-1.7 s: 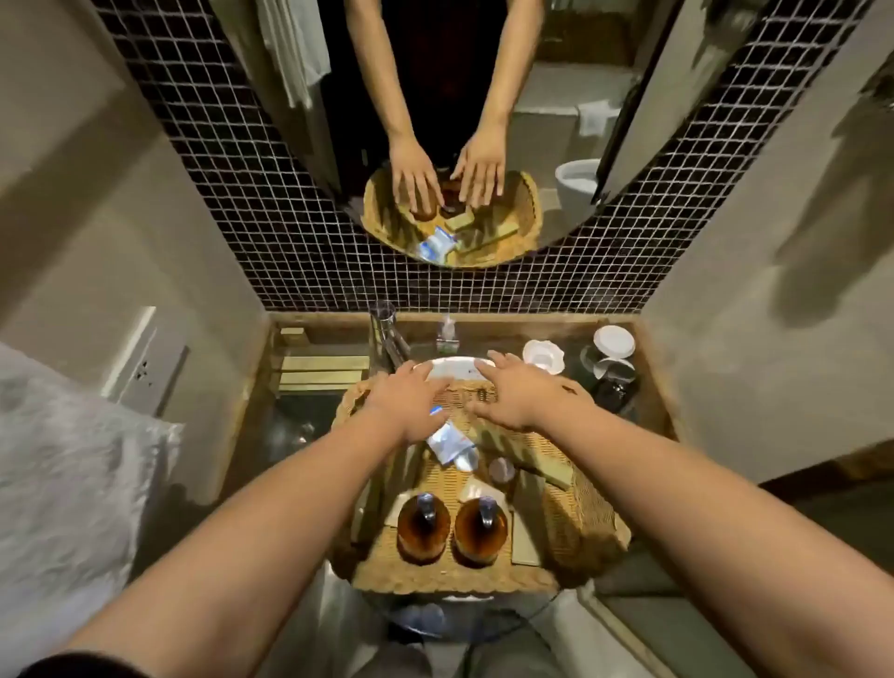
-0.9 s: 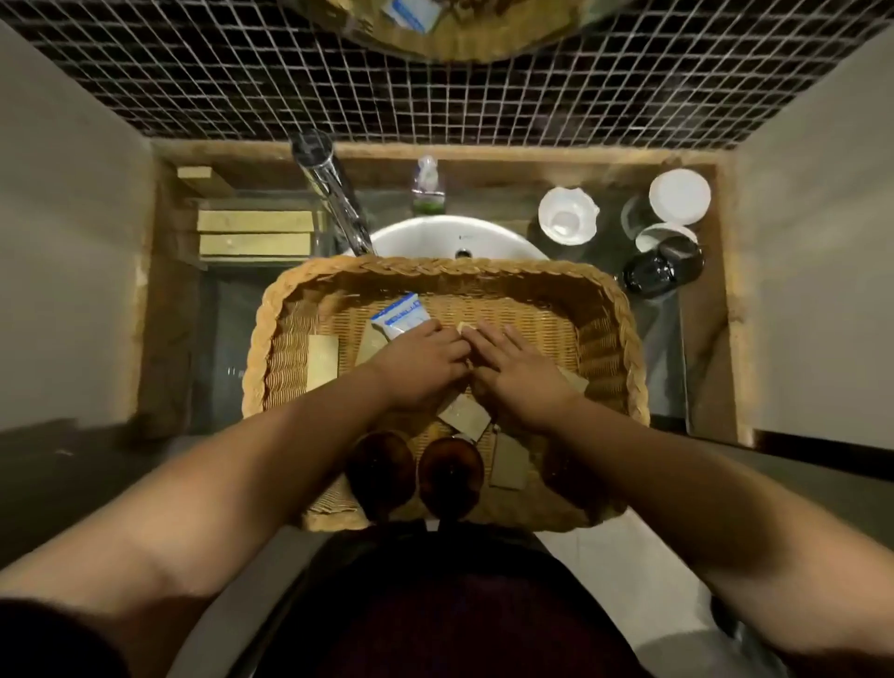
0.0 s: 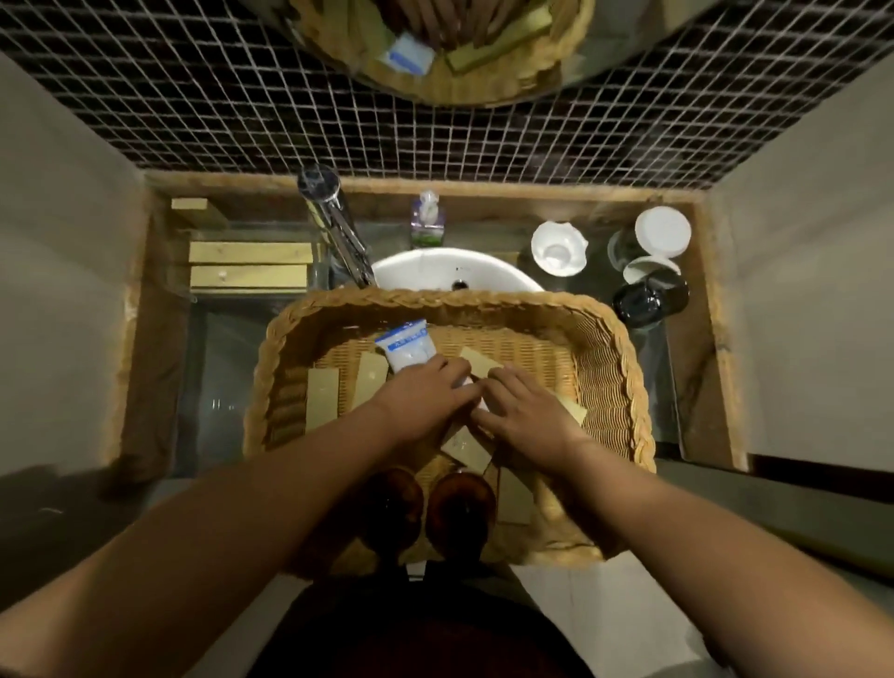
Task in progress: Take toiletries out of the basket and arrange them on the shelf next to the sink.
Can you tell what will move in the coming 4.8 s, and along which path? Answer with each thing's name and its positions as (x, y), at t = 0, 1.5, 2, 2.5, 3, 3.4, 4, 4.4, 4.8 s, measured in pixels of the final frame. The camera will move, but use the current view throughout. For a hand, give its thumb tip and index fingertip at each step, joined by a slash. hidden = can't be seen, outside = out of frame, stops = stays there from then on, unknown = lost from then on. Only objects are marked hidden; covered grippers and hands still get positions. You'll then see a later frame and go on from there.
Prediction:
small round white soap: (483, 405) (639, 262) (622, 260) (607, 259) (589, 255) (576, 252) (558, 248) stops
left hand: (454, 418)/(477, 384) (560, 260)/(584, 241) (560, 267)/(573, 248) (540, 263)/(551, 232) (514, 262)/(522, 224) (507, 271)/(510, 234) (522, 248)/(526, 211) (530, 273)/(524, 206) (478, 350)/(476, 252)
right hand: (494, 430)/(474, 401) (629, 289)/(619, 271) unknown

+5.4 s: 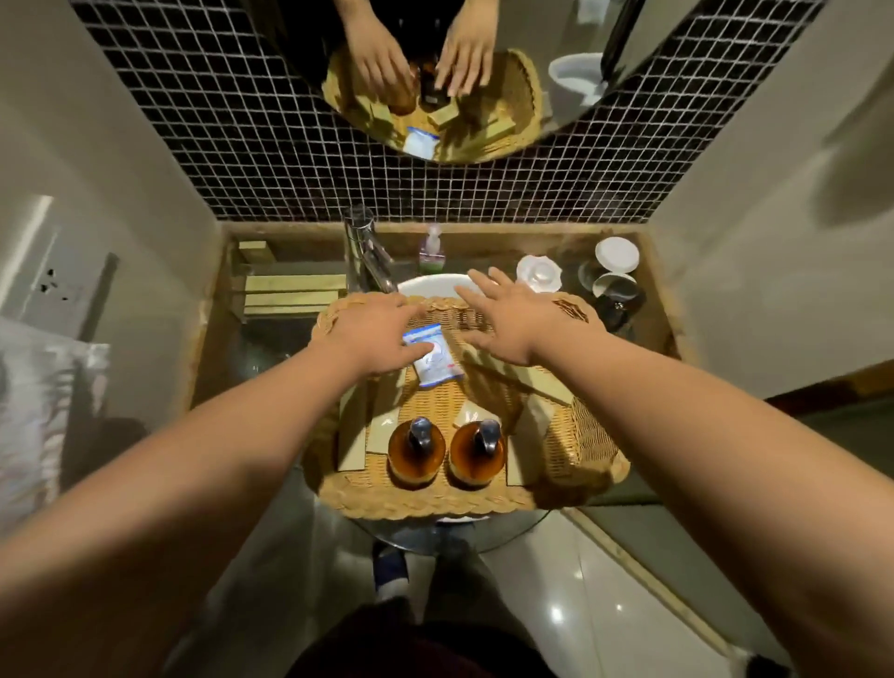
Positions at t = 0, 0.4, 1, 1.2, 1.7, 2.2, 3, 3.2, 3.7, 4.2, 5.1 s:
blue and white sachet: (432, 356) (428, 354) (429, 341) (411, 315) (313, 215) (311, 227) (318, 253) stops
left hand: (434, 345)/(423, 309) (427, 363)/(407, 330) (425, 346)/(415, 315) (403, 316)/(391, 285) (304, 215)/(295, 177) (293, 235)/(291, 210) (300, 264)/(301, 252) (300, 270)/(302, 252) (306, 287)/(296, 241) (315, 294)/(300, 240) (303, 274)/(288, 235)
right hand: (463, 330)/(459, 279) (448, 364)/(446, 348) (440, 357)/(431, 315) (424, 322)/(413, 286) (337, 216)/(315, 179) (329, 280)/(310, 215) (317, 277)/(321, 245) (317, 274)/(328, 237) (317, 295)/(320, 232) (309, 284)/(324, 238) (313, 274)/(317, 230)

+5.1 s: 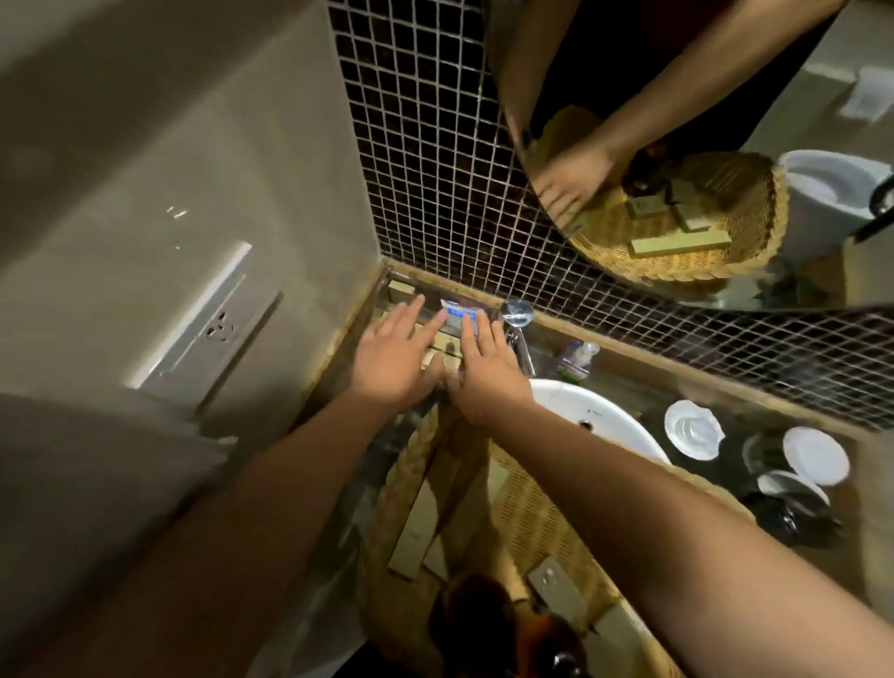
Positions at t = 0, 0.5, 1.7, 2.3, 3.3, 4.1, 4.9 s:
small beige box: (557, 590) (557, 590) (605, 601) (567, 535) (573, 548) (477, 362) (404, 323)
small beige box: (619, 629) (619, 629) hidden (587, 594) (584, 582) (509, 401) (437, 327)
left hand: (439, 356)/(441, 309) (524, 491)/(527, 456) (585, 612)/(621, 568) (569, 529)/(590, 514) (571, 569)/(578, 530) (478, 392)/(489, 318) (421, 327)/(421, 310)
right hand: (448, 362)/(471, 314) (526, 489)/(538, 431) (614, 624)/(622, 609) (593, 572)/(612, 566) (567, 599)/(595, 543) (490, 427)/(514, 353) (434, 340)/(432, 316)

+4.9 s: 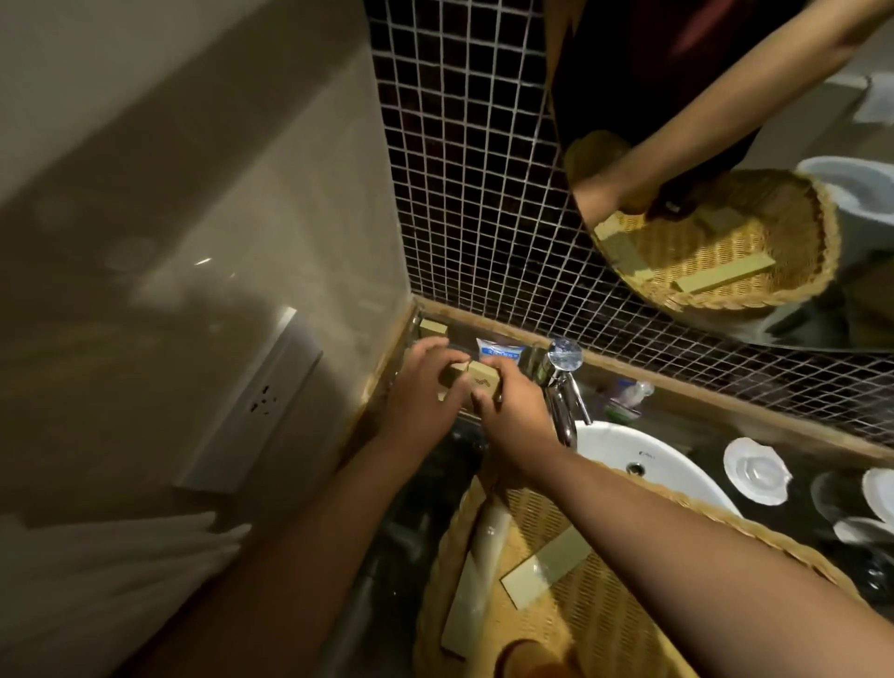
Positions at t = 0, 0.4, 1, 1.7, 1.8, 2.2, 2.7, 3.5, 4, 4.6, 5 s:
small beige box: (448, 375) (441, 355) (439, 337) (436, 333) stops
small beige box: (481, 375) (482, 370) (476, 369) (478, 368) (477, 369) (474, 368) (474, 360) (454, 336) stops
left hand: (465, 377)/(464, 358) (451, 361)/(446, 341) (449, 355)/(444, 332) (448, 346)/(446, 328) (443, 356)/(444, 335) (439, 382)/(440, 331) (436, 393)/(436, 335) (431, 429)/(446, 397) (434, 415)/(443, 379) (441, 388)/(441, 339) (438, 385)/(437, 340)
right hand: (478, 389)/(475, 363) (483, 382)/(482, 356) (481, 379)/(473, 355) (490, 388)/(476, 357) (490, 389)/(476, 357) (486, 393)/(470, 357) (481, 382)/(473, 347) (444, 378)/(445, 318) (450, 380)/(449, 338) (460, 379)/(459, 340) (452, 374)/(448, 329)

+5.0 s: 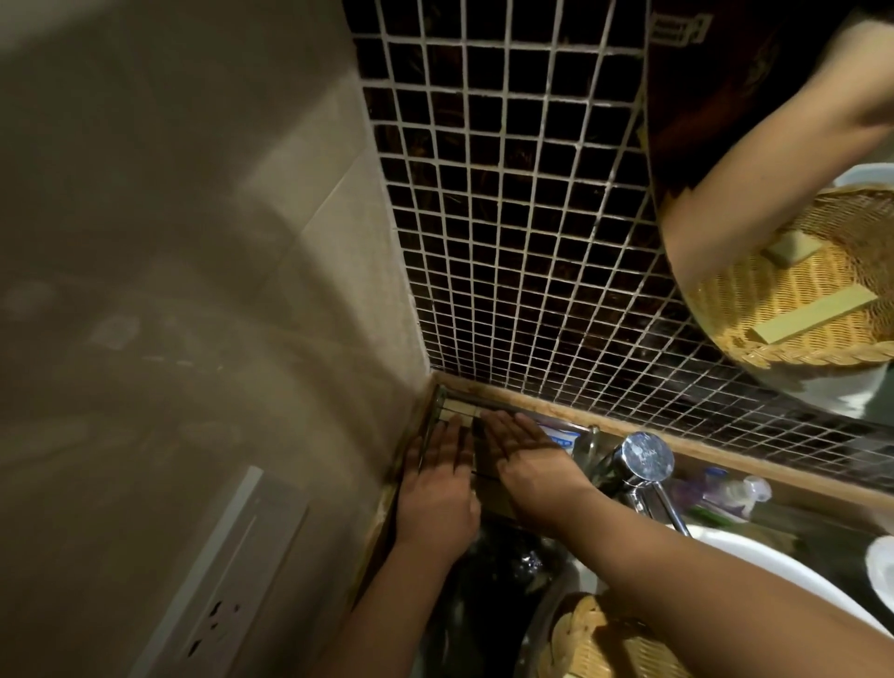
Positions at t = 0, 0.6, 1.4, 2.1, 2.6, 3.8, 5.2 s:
small beige box: hidden hidden outside outside outside (523, 466) (489, 429)
left hand: (472, 487)/(466, 426) (469, 510)/(457, 444) outside outside outside (520, 487)/(509, 450) (471, 488)/(457, 422)
right hand: (489, 473)/(480, 413) (501, 470)/(489, 411) outside/(733, 635) outside outside (541, 459)/(533, 436) (502, 507)/(496, 427)

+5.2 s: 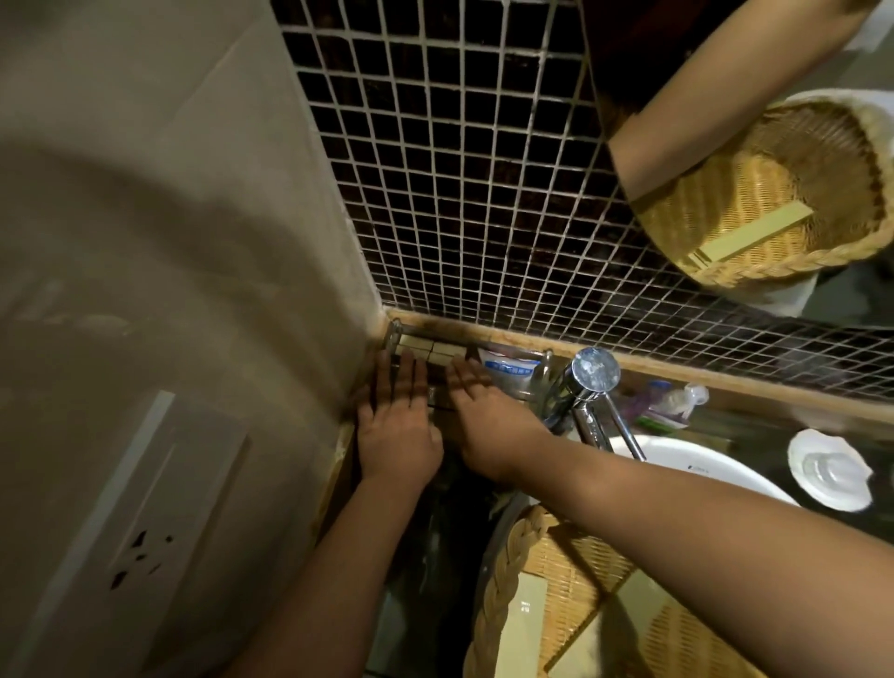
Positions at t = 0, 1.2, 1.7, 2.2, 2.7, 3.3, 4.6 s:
long beige box: (615, 626) (615, 626) (640, 637) (660, 666) (592, 514) (448, 409) (445, 429)
left hand: (431, 420)/(413, 358) (598, 617)/(601, 565) outside/(604, 635) outside/(651, 638) (541, 543)/(567, 484) (426, 477)/(448, 402) (439, 480)/(439, 428)
right hand: (461, 434)/(452, 359) (615, 602)/(568, 524) outside/(675, 625) outside/(698, 638) (683, 562)/(651, 494) (498, 436)/(494, 429) (497, 447)/(474, 421)

